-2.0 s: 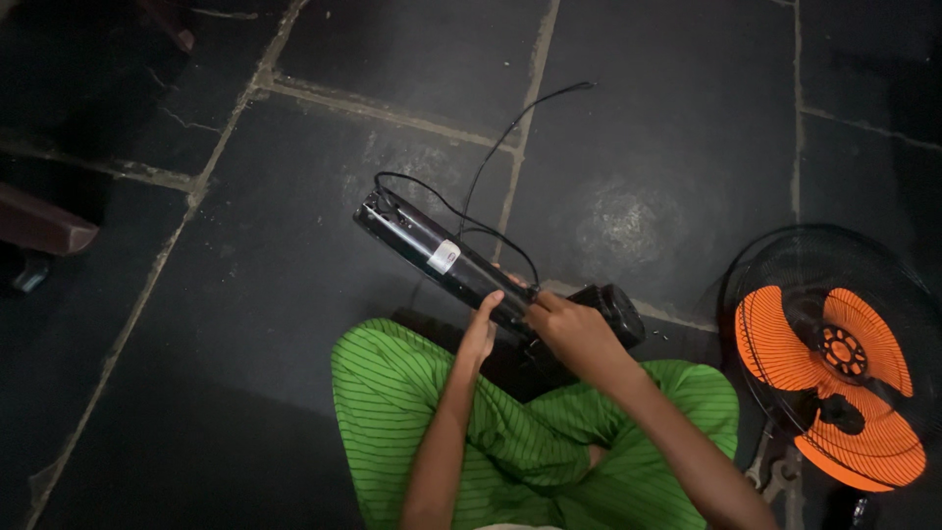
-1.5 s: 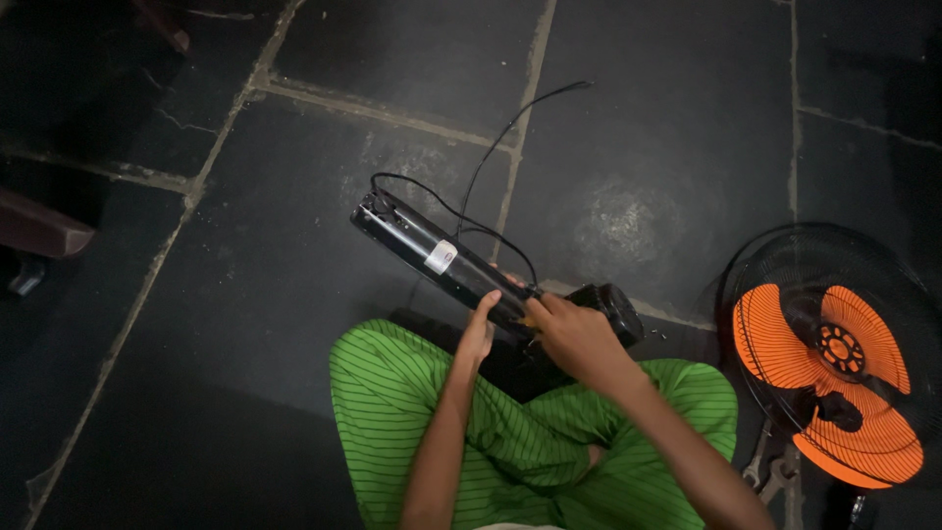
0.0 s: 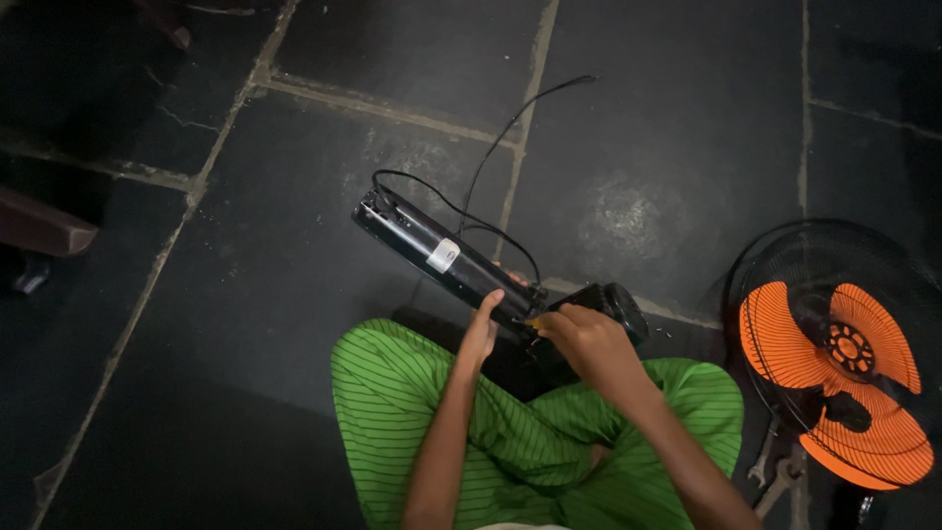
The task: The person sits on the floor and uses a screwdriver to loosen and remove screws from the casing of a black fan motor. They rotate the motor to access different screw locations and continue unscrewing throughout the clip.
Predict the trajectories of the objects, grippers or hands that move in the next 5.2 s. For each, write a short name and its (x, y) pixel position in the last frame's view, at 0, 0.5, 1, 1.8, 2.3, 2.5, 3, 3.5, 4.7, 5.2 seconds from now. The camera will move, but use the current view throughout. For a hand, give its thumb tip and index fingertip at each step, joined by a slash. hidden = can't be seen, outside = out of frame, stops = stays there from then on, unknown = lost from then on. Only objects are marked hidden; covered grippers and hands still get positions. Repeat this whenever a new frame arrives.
black fan motor with stand casing: (471, 278) (471, 279) (472, 280) (471, 281) (471, 281) (473, 281) (491, 283) (521, 284) (652, 269) (547, 286)
yellow-handled screwdriver: (536, 324) (532, 324) (531, 324) (530, 325) (534, 324) (547, 325) (579, 362) (569, 349) (624, 363) (608, 384)
left hand: (500, 294)/(497, 268) (501, 294)/(498, 269) (501, 295)/(498, 269) (500, 296)/(498, 270) (499, 296)/(496, 271) (502, 297)/(497, 270) (490, 291)/(509, 272) (537, 306)/(537, 292) (676, 312)/(642, 264) (554, 307)/(557, 283)
right hand: (545, 334)/(544, 322) (549, 337)/(539, 321) (554, 341)/(534, 328) (544, 335)/(532, 321) (534, 339)/(542, 318) (563, 323)/(568, 318) (565, 341)/(567, 324) (559, 329)/(572, 301) (638, 317)/(646, 292) (618, 339)/(623, 312)

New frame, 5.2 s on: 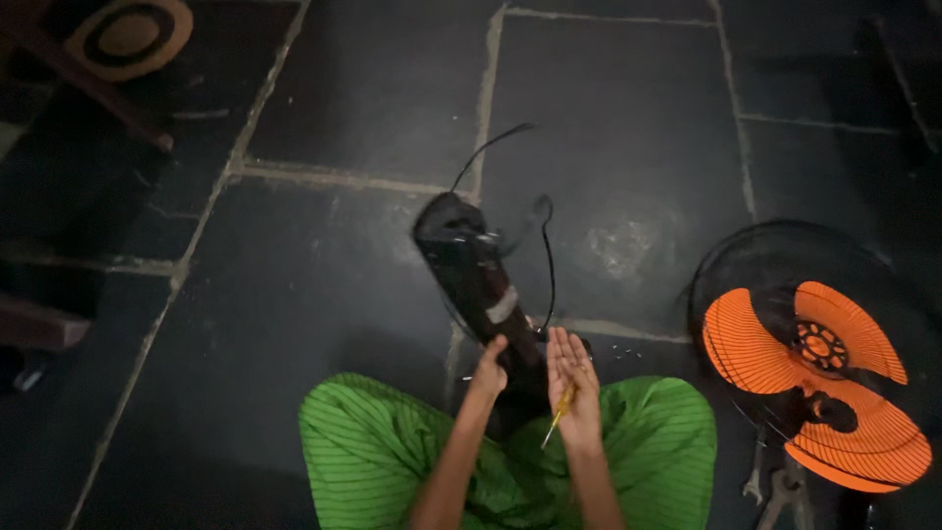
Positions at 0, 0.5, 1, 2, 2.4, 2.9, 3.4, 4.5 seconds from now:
black fan motor with stand casing: (499, 317) (444, 346) (461, 344) stops
yellow-handled screwdriver: (564, 405) (634, 400) (595, 445) (560, 432) (555, 433) (556, 438) (555, 463) (575, 449)
left hand: (506, 336)/(510, 313) (404, 338)/(468, 330) (419, 333)/(485, 335) (430, 326)/(497, 334) (451, 386)/(435, 374) (515, 433)/(514, 426) (514, 433)/(516, 433) (514, 438)/(517, 434)
right hand: (566, 359)/(571, 332) (617, 357)/(619, 338) (587, 425)/(585, 411) (538, 421)/(537, 415) (524, 420)/(520, 416) (523, 430)/(517, 430) (553, 433)/(549, 412) (584, 450)/(597, 444)

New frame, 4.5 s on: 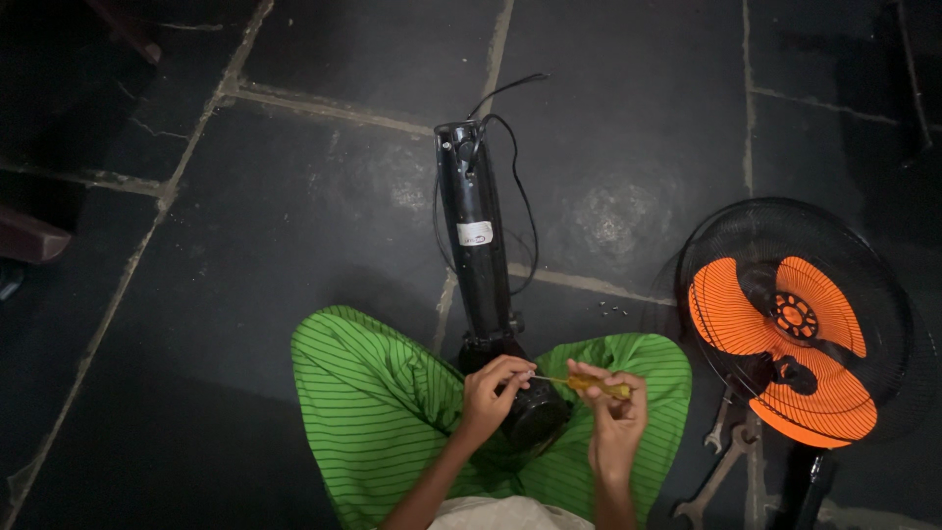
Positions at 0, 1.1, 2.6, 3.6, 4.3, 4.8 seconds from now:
black fan motor with stand casing: (483, 280) (484, 282) (502, 274) (501, 276) (505, 273) (479, 280)
yellow-handled screwdriver: (584, 384) (593, 382) (523, 335) (516, 318) (517, 313) (507, 321)
left hand: (524, 372)/(528, 368) (524, 374)/(528, 373) (550, 414)/(547, 405) (551, 412)/(552, 406) (548, 418)/(547, 402) (458, 265)/(483, 245)
right hand: (594, 385)/(606, 380) (604, 377)/(612, 371) (500, 327)/(504, 323) (495, 323)/(513, 308) (494, 319)/(528, 279) (490, 330)/(509, 280)

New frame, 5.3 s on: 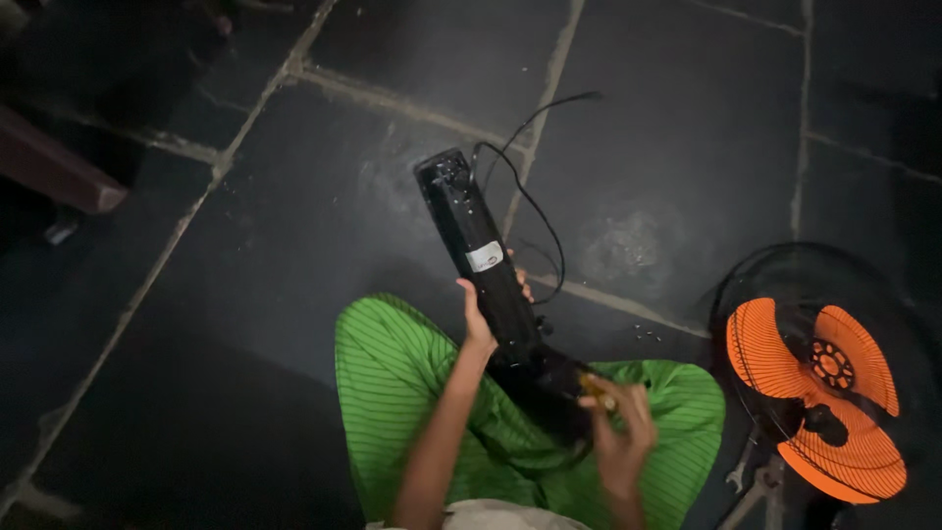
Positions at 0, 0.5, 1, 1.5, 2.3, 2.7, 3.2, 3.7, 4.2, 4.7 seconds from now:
black fan motor with stand casing: (502, 297) (483, 293) (483, 291) (486, 290) stops
yellow-handled screwdriver: (592, 386) (545, 373) (532, 356) (530, 350) stops
left hand: (454, 280)/(508, 253) (436, 279)/(489, 251) (437, 278)/(491, 252) (440, 277)/(495, 252) stops
right hand: (588, 395)/(592, 380) (555, 400)/(562, 372) (539, 377)/(542, 358) (544, 371)/(539, 352) (543, 367)/(540, 349) (554, 365)/(537, 347) (554, 365)/(540, 346) (561, 365)/(535, 346) (524, 362)/(539, 336) (555, 370)/(534, 355)

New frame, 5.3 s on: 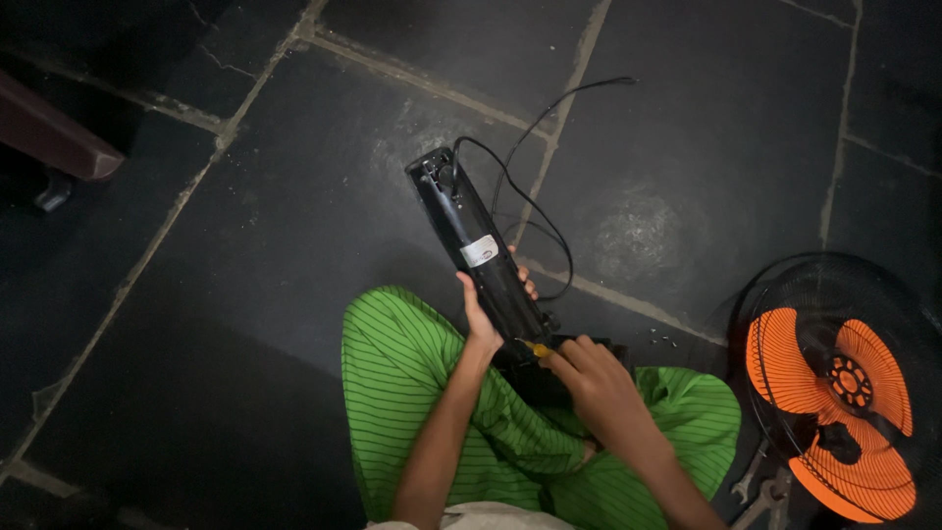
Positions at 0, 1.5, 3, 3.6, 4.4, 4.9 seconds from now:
right hand: (570, 375)/(550, 359) (551, 368)/(555, 350) (579, 374)/(552, 346) (566, 367)/(555, 346) (579, 380)/(555, 349) (569, 373)/(562, 342)

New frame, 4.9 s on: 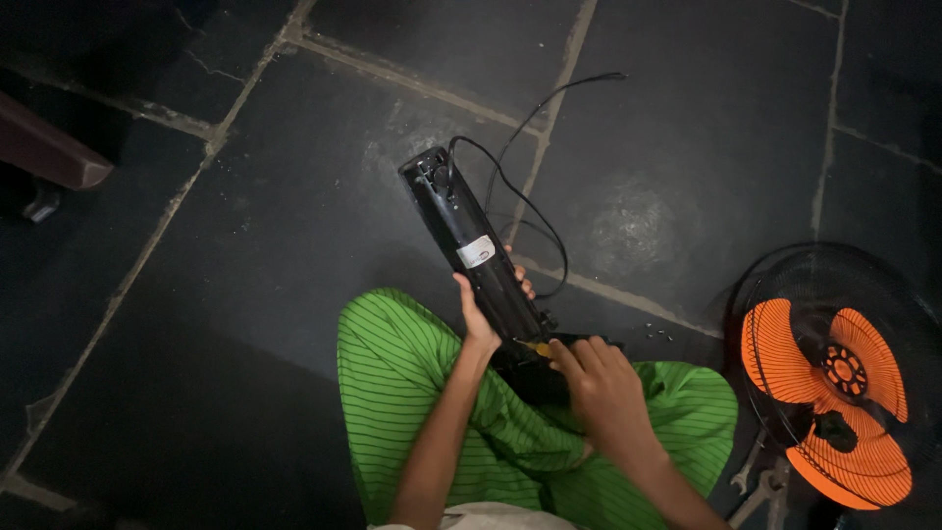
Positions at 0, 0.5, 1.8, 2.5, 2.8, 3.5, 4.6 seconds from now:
right hand: (566, 372)/(558, 340) (557, 370)/(558, 345) (565, 372)/(553, 342) (549, 362)/(550, 345) (565, 360)/(559, 344) (572, 372)/(558, 347) (572, 371)/(559, 344)

